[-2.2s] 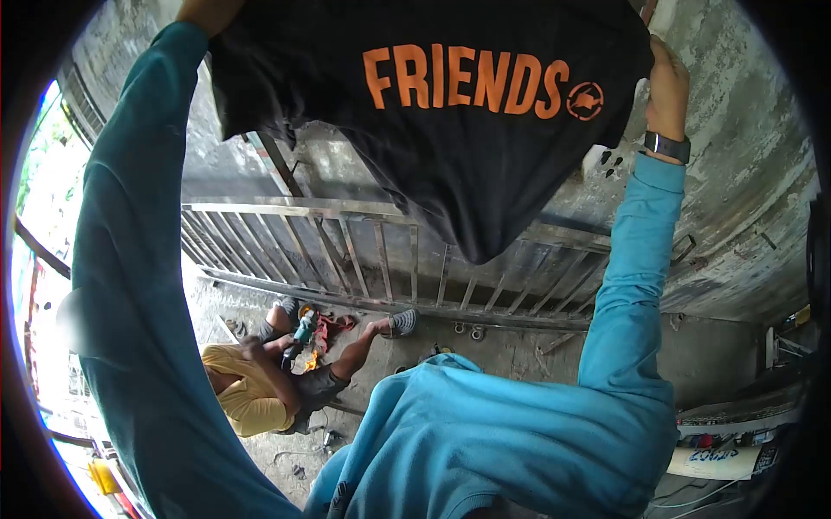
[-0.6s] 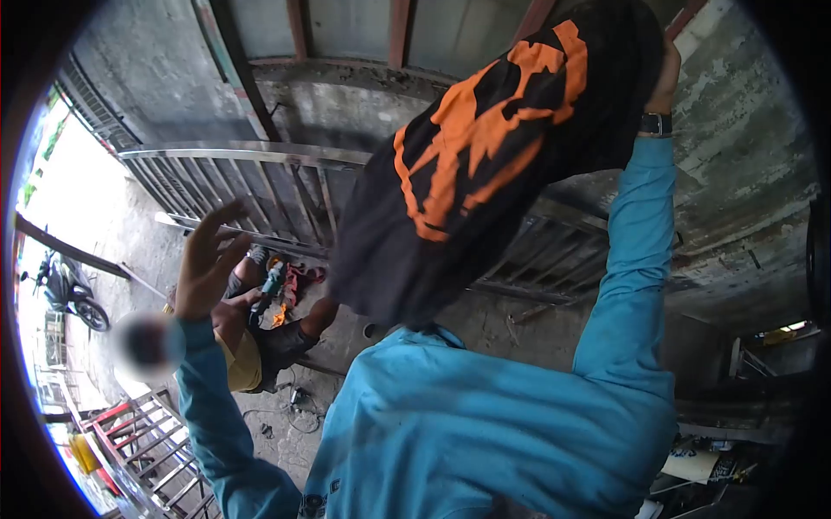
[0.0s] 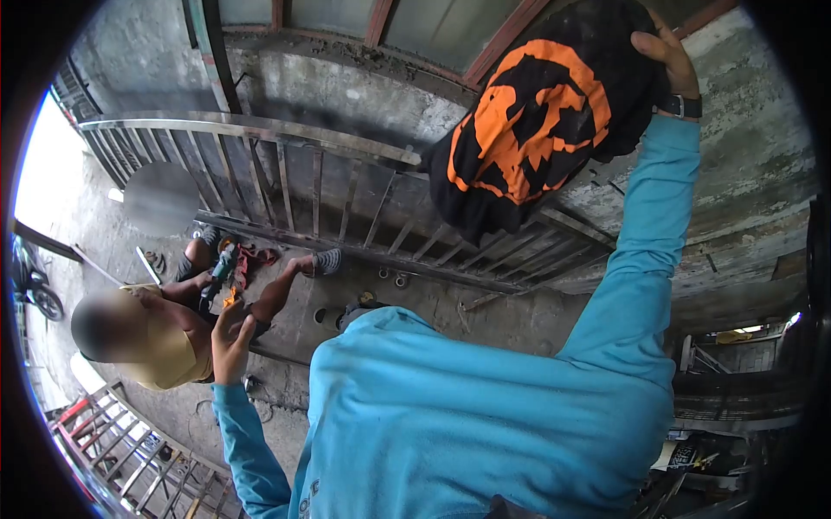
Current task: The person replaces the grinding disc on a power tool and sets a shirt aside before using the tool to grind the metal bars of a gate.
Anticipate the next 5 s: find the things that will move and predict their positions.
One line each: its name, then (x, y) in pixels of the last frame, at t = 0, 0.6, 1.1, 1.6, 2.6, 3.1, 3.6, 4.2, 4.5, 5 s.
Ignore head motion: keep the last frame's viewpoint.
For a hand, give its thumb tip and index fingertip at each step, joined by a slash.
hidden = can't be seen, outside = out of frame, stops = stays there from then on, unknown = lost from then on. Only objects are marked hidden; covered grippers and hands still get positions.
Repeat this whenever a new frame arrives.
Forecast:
black T-shirt with orange print: (539, 119) (358, 76) (283, 7) (283, 87) (232, 17) (229, 47) stops
left hand: (249, 318)/(242, 301) (323, 369)/(304, 356) (359, 477)/(366, 473) (397, 450)/(397, 450) (368, 472)/(370, 475) (378, 472)/(380, 475) (386, 454)/(386, 457) (422, 491)/(426, 486) (442, 484)/(439, 465) (483, 478)/(476, 463)
right hand: (639, 28)/(609, 4) outside outside (293, 137)/(306, 130) outside (248, 71)/(260, 65) (325, 389)/(315, 381) (341, 493)/(336, 489) outside outside

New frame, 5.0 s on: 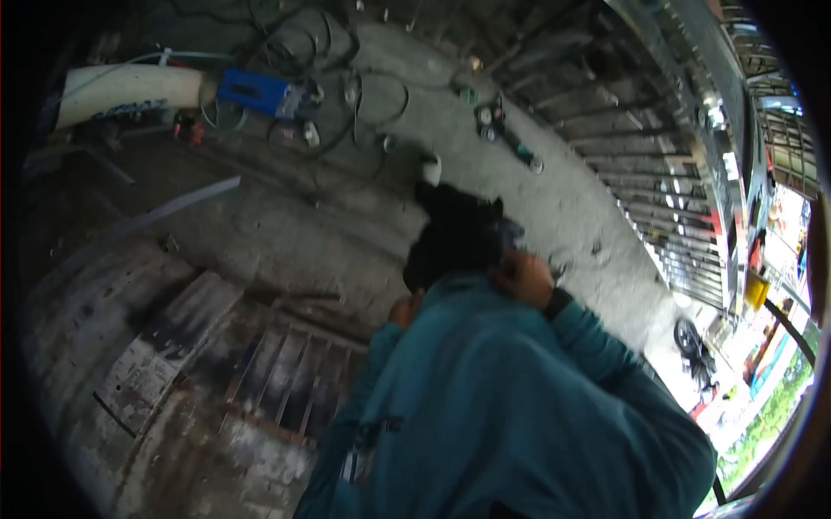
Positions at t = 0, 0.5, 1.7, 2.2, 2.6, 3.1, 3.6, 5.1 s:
green and black angle grinder: (518, 147) (518, 147) (518, 147) (520, 156) (512, 155) (535, 147) (527, 153) (502, 150)
left hand: (420, 288)/(421, 309) (356, 306)/(356, 329) (478, 109)/(476, 103) (482, 114)/(488, 108) (479, 160)/(499, 149) (498, 151)/(515, 143) (495, 139)/(510, 138) (475, 149)/(482, 142)
right hand: (494, 263)/(507, 260) (437, 283)/(459, 282) (516, 139)/(508, 146) (524, 151)/(518, 150) (508, 153)/(507, 154) (542, 152)/(540, 138) (535, 162)/(543, 150) (508, 146)/(515, 155)

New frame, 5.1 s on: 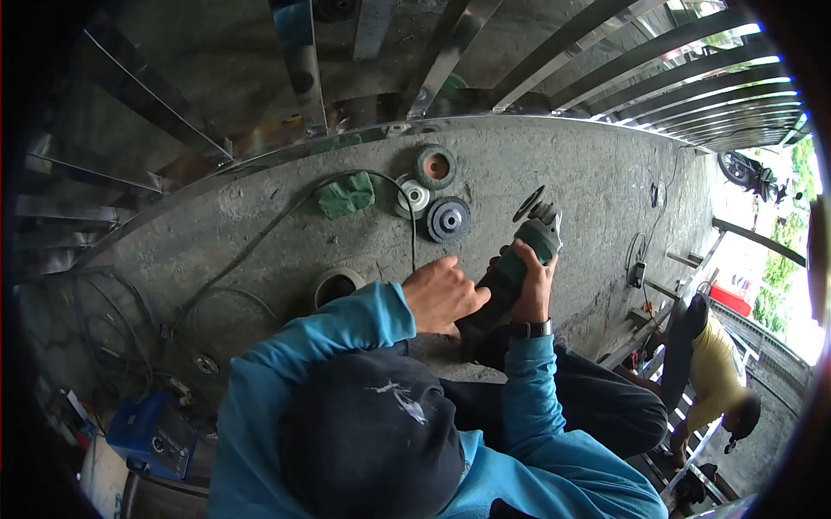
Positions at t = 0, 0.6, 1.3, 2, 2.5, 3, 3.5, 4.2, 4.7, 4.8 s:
green and black angle grinder: (517, 266) (512, 274) (516, 281) (534, 262) (432, 165) (377, 117) (358, 115) (352, 112) stops
left hand: (465, 326)/(468, 299) outside outside (212, 334)/(233, 351) (387, 290)/(369, 290) (459, 319)/(471, 182) (445, 324)/(445, 172) (402, 309)/(432, 162) stops
right hand: (522, 246)/(540, 239) (501, 270)/(541, 234) (497, 302)/(548, 247) (517, 295)/(574, 226) (486, 215)/(465, 101) (446, 168)/(403, 63) (425, 161)/(376, 65) (420, 153)/(367, 68) stops

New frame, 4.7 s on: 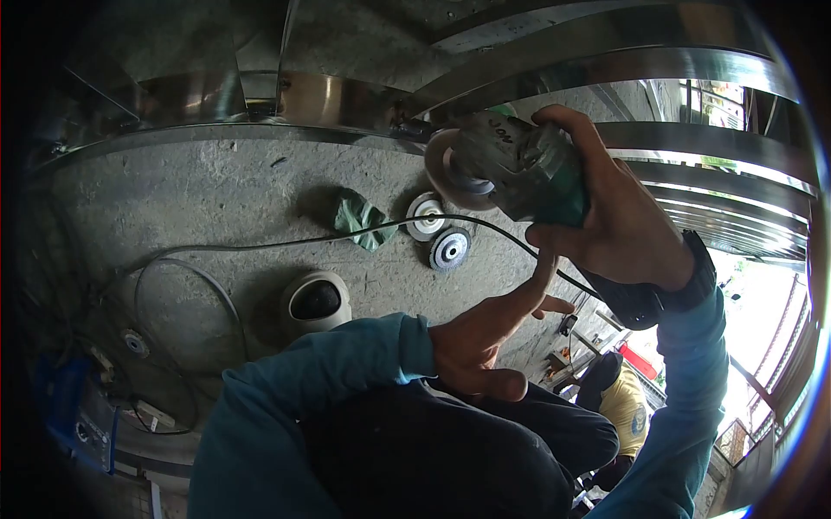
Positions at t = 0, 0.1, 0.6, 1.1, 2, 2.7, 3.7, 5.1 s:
green and black angle grinder: (530, 176) (528, 176) (529, 175) (525, 173) (549, 196) (527, 173) (524, 173) (576, 265)
right hand: (543, 237)/(538, 117) (542, 237)/(537, 116) (543, 233)/(537, 115) (542, 233)/(534, 114) (562, 258)/(557, 133) (542, 232)/(536, 113) (539, 229)/(537, 114) (571, 316)/(597, 220)

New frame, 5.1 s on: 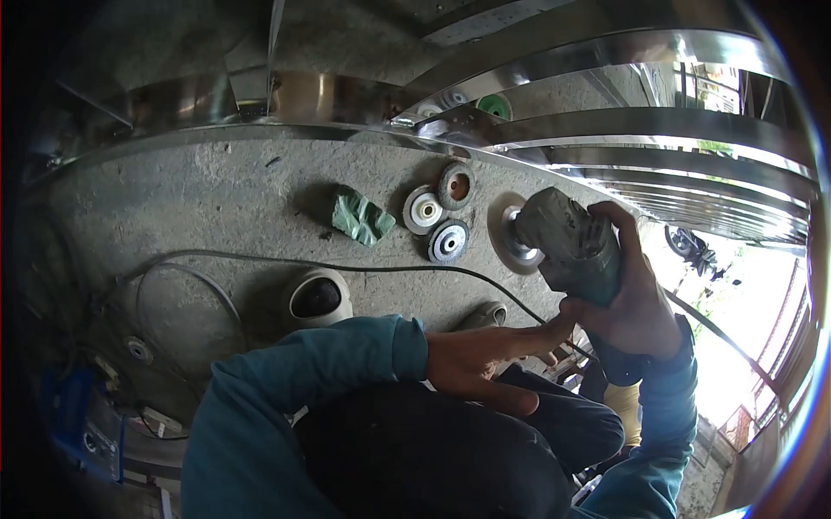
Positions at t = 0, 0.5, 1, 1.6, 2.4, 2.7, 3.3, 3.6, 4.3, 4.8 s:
green and black angle grinder: (574, 253) (632, 321) (652, 361) (671, 328) (664, 282) (656, 288) (667, 268) (662, 244) (642, 218) (636, 213)
left hand: (525, 417)/(571, 322) (467, 399)/(472, 375) (479, 345)/(458, 299) (706, 371)/(732, 320) (653, 313)/(642, 292) (647, 307)/(637, 294) (663, 289)/(660, 288) (657, 260)/(657, 257) (646, 234)/(647, 228) (642, 229)/(638, 227)
right hand: (571, 305)/(594, 208) (617, 353)/(663, 296) (637, 390)/(690, 351) (657, 334)/(686, 319) (653, 297)/(678, 278) (650, 305)/(674, 288) (672, 287)/(688, 253) (666, 264)/(678, 230) (649, 237)/(656, 201) (643, 234)/(651, 195)

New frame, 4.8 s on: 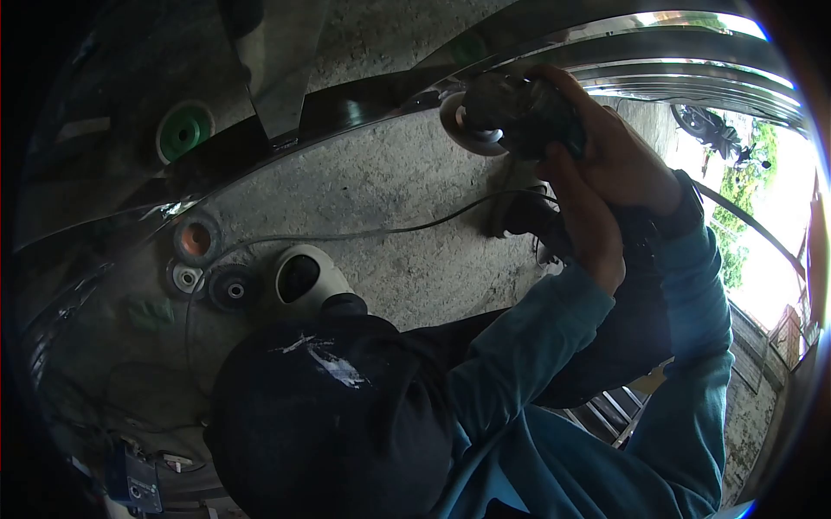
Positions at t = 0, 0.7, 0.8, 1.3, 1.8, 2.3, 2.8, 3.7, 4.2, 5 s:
left hand: (543, 150)/(557, 137) (540, 144)/(555, 127) (539, 143)/(556, 125) (542, 138)/(560, 124) (545, 140)/(562, 128) (545, 137)/(564, 125) (547, 135)/(565, 123) (560, 144)/(572, 133) (550, 141)/(565, 129) (562, 143)/(564, 134)

